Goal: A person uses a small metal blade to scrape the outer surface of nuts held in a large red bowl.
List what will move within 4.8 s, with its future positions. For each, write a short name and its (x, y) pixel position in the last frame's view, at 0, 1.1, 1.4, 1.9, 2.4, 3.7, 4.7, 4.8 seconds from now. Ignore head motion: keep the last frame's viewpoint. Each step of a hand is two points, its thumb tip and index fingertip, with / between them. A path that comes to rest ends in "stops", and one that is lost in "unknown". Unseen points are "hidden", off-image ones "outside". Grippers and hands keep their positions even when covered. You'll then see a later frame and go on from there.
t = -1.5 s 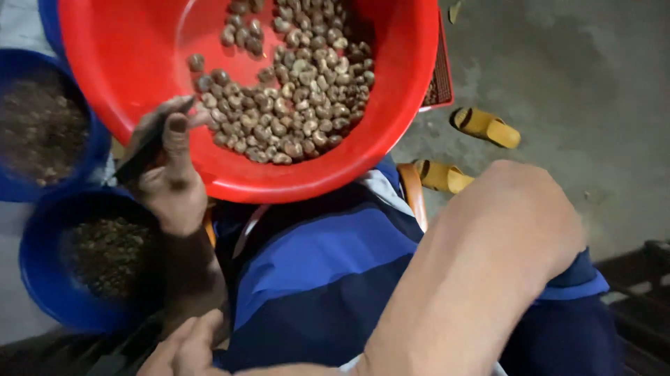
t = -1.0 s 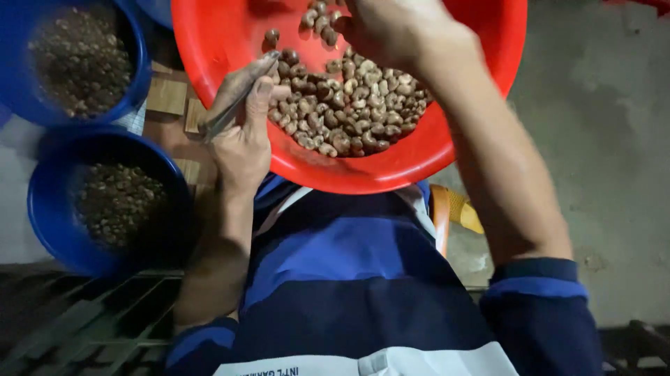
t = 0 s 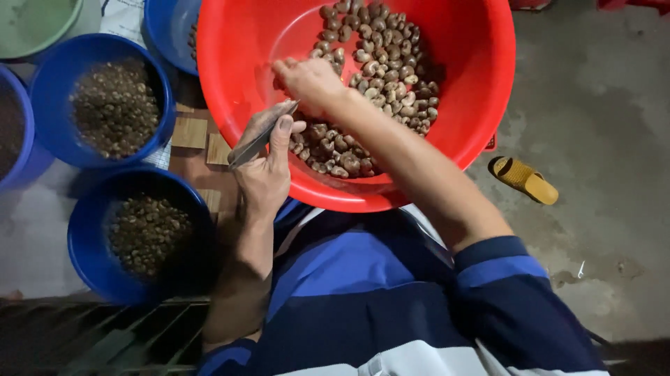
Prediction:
small metal blade: (261, 138) (328, 164) (329, 164) (329, 161) (329, 160) (340, 163) (330, 158) (328, 159)
left hand: (284, 121)/(290, 107) (366, 153)/(371, 139) (366, 154)/(373, 140) (368, 154)/(372, 140) (363, 153)/(368, 140) (373, 160)/(376, 148) (360, 150)/(361, 137) (358, 147)/(364, 135)
right hand: (286, 87)/(279, 72) (373, 156)/(372, 125) (373, 154)/(378, 124) (369, 156)/(377, 125) (368, 161)/(377, 129) (382, 160)/(382, 140) (442, 142)/(461, 107) (512, 115)/(534, 94)

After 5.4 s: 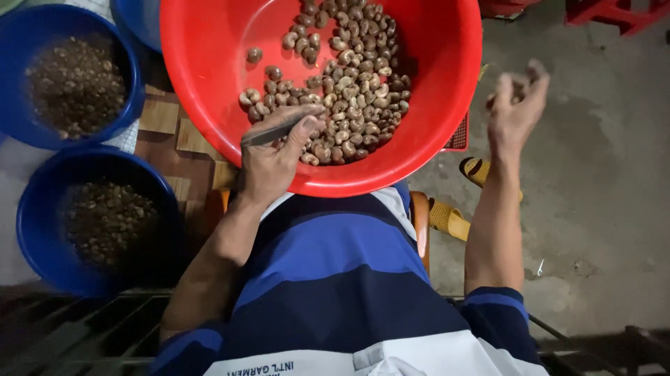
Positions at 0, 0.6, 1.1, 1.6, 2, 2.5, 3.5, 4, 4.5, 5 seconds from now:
small metal blade: (278, 128) (237, 115) (245, 119) (278, 139) (291, 143) (286, 140) (287, 139) (286, 139) (300, 139) (296, 142)
brown cashew nut: hidden hidden hidden (344, 112) (346, 121) (343, 122) (342, 120) (345, 119) (350, 125) (352, 126)
left hand: (311, 122)/(317, 109) (266, 100)/(272, 88) (271, 99)/(276, 88) (318, 124)/(324, 109) (329, 137)/(335, 122) (325, 132)/(334, 117) (325, 132)/(332, 118) (325, 133)/(333, 120) (335, 136)/(341, 127) (331, 140)/(337, 122)
right hand: (506, 78)/(524, 65) (298, 108)/(297, 84) (307, 106)/(295, 80) (348, 120)/(350, 98) (339, 135)/(347, 106) (336, 135)/(344, 104) (336, 134)/(343, 100) (336, 135)/(344, 104) (346, 135)/(352, 102) (356, 141)/(353, 110)

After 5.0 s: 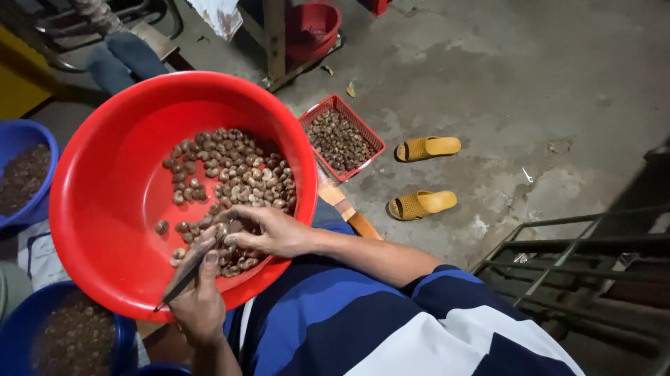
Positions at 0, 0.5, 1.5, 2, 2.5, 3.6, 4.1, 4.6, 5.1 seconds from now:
small metal blade: (186, 276) (185, 278) (186, 278) (186, 278) (186, 276) (179, 283) (184, 275) (183, 278) (139, 291)
left hand: (214, 252)/(209, 238) (211, 253)/(208, 240) (212, 252)/(211, 238) (212, 250)/(211, 240) (211, 249)/(210, 242) (202, 256)/(202, 248) (208, 249)/(209, 243) (208, 250)/(209, 244) (160, 268)/(160, 255)
right hand: (230, 239)/(217, 220) (231, 241)/(215, 218) (230, 241)/(217, 217) (225, 241)/(218, 220) (222, 246)/(210, 220) (233, 239)/(227, 227) (349, 144)/(353, 151) (347, 136)/(354, 125) (199, 144)/(182, 139)

